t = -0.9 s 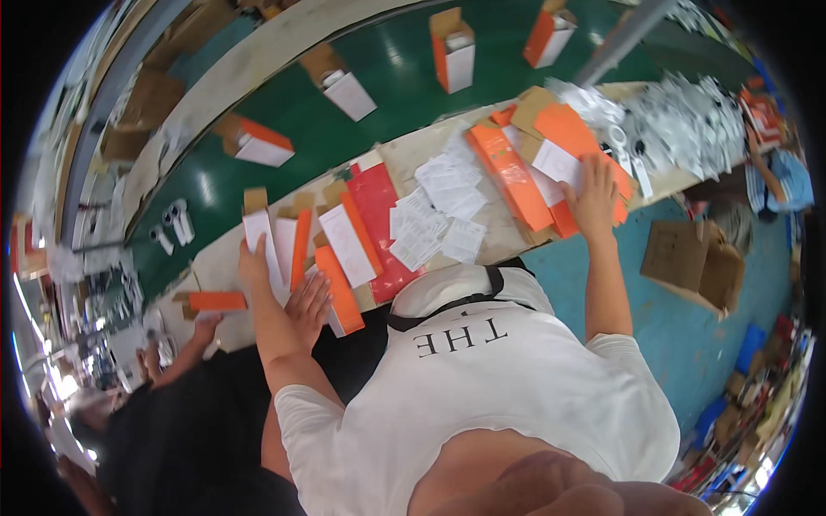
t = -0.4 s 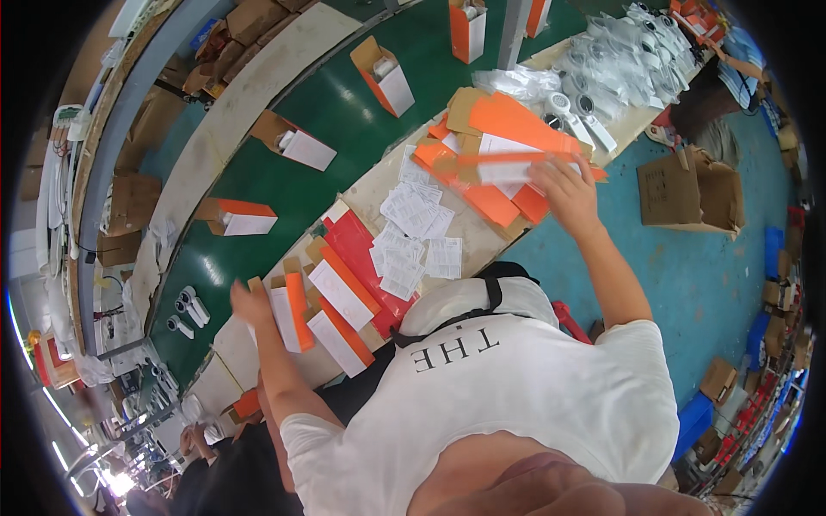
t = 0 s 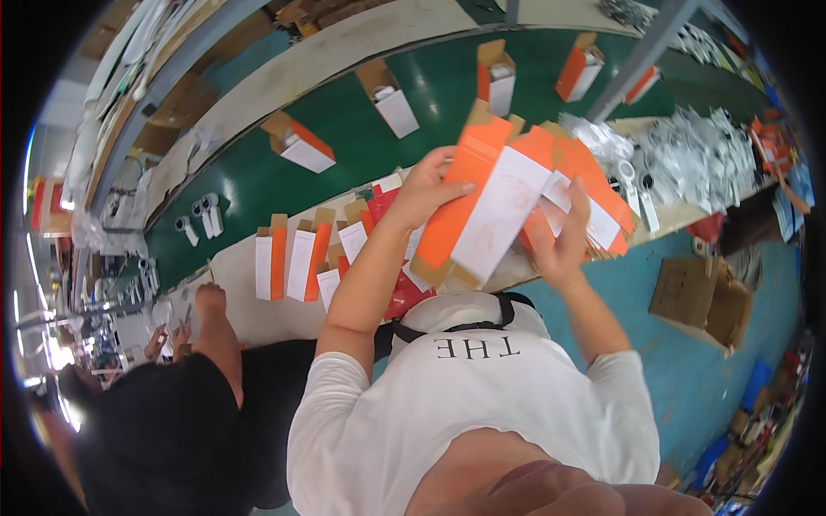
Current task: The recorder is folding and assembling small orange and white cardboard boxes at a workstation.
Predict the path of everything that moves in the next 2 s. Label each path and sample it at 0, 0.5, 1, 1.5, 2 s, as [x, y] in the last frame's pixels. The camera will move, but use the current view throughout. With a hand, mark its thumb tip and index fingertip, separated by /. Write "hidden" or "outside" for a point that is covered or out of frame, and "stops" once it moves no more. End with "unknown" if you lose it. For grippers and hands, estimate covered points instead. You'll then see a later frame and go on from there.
flat orange and white cardboard box: [483, 203] [443, 193] [438, 194] [451, 208] [468, 219]
left hand: [473, 184]/[470, 150] [435, 218]/[428, 193] [442, 223]/[426, 187] [439, 207]/[432, 188] [445, 237]/[452, 197]
right hand: [538, 221]/[544, 194] [463, 186]/[476, 149] [448, 217]/[466, 162] [459, 221]/[455, 201] [482, 200]/[480, 168]

